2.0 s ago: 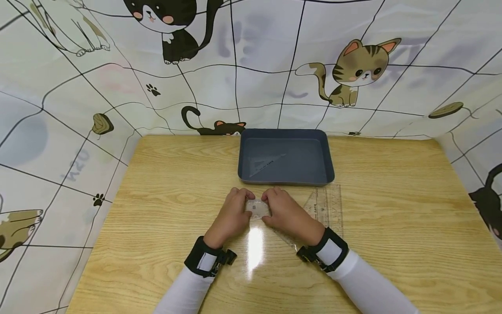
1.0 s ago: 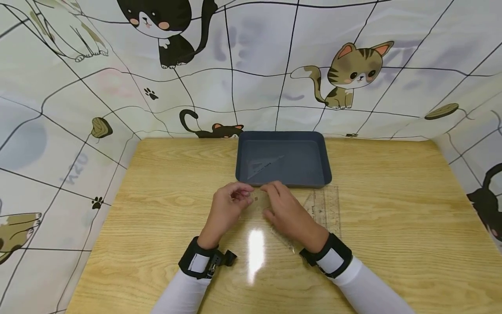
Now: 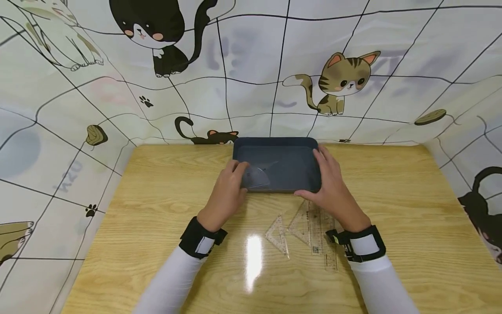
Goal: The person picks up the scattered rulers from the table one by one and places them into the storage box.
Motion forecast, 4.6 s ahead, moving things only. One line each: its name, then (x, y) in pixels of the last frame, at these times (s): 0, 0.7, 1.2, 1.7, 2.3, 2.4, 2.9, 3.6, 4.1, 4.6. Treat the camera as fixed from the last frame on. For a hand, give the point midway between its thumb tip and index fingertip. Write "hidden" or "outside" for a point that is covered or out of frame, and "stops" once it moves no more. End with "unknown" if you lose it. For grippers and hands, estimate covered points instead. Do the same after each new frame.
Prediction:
clear plastic protractor: (256, 178) (256, 159) (258, 160) (257, 160) (256, 161) (256, 161) stops
small clear triangle ruler: (278, 235) (278, 235) (278, 235) (278, 235) (278, 235) (278, 235) (278, 235) (278, 235) (277, 235) (264, 219)
left hand: (249, 177) (253, 158) (256, 161) (256, 163) (255, 164) (256, 164) (255, 163) (247, 163) (248, 191) (252, 215)
right hand: (307, 172) (319, 173) (319, 176) (319, 176) (320, 176) (322, 177) (330, 169) (290, 227) (285, 237) (281, 228)

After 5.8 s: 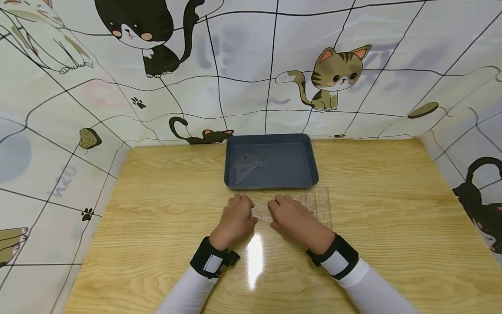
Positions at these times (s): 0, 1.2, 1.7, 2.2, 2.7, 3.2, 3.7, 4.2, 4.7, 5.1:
small clear triangle ruler: (262, 214) (264, 213) (260, 212) (261, 206) (262, 199) (258, 192) (256, 190) (252, 167) (256, 160) (257, 161)
left hand: (258, 215) (258, 213) (258, 211) (261, 206) (261, 195) (255, 193) (250, 187) (247, 164) (250, 155) (251, 155)
right hand: (274, 217) (270, 214) (269, 210) (269, 205) (268, 198) (305, 171) (314, 169) stops

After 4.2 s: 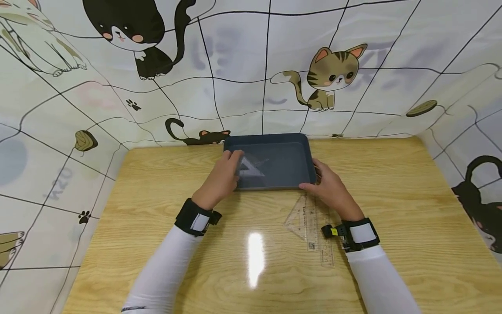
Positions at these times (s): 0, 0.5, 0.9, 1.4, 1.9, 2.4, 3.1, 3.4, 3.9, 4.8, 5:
long clear triangle ruler: (297, 219) (297, 219) (297, 219) (297, 219) (297, 219) (297, 219) (291, 219) (284, 221) (275, 218) (271, 214) (270, 214)
left hand: (244, 165) (247, 155) (248, 156) (249, 157) (248, 157) (252, 156) (257, 184) (265, 213) (273, 226) (268, 221) (268, 221)
right hand: (310, 171) (309, 171) (309, 172) (310, 171) (322, 161) (310, 185) (301, 222) (296, 224) (288, 224) (290, 215) (293, 214)

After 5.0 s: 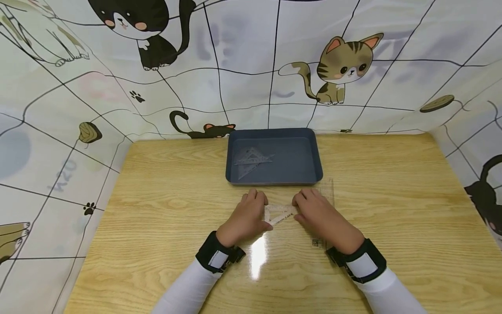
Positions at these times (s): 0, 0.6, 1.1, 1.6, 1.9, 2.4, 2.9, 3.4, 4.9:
long clear triangle ruler: (277, 213) (277, 212) (277, 211) (278, 211) (277, 210) (277, 210) (277, 210) (277, 208) (264, 181)
left hand: (272, 218) (273, 216) (273, 214) (273, 213) (271, 213) (271, 213) (269, 207) (268, 200) (256, 184)
right hand: (298, 212) (298, 210) (297, 209) (298, 210) (297, 210) (298, 210) (297, 209) (296, 207) (319, 158)

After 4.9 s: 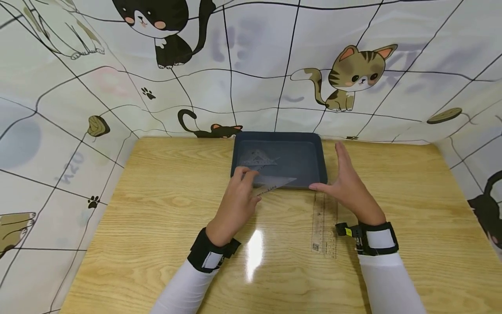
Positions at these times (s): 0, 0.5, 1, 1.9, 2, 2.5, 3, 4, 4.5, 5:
long clear triangle ruler: (270, 183) (266, 179) (258, 157) stops
left hand: (263, 186) (260, 182) (253, 161) (258, 157) (259, 157) (258, 159) (258, 156) (271, 166) (297, 220) (314, 245)

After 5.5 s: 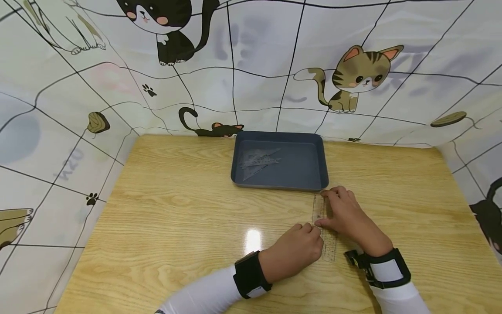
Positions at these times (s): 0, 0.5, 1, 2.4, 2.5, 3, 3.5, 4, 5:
clear straight ruler: (318, 222) (317, 222) (316, 221) (314, 226) (312, 225) (302, 200) (300, 203) (302, 216) (273, 167)
left hand: (318, 242) (315, 242) (308, 239) (317, 229) (315, 226) (305, 201) (302, 200) (286, 197) (257, 170)
right hand: (323, 208) (325, 208) (327, 204) (325, 195) (324, 192) (314, 201) (309, 201) (304, 205) (325, 162)

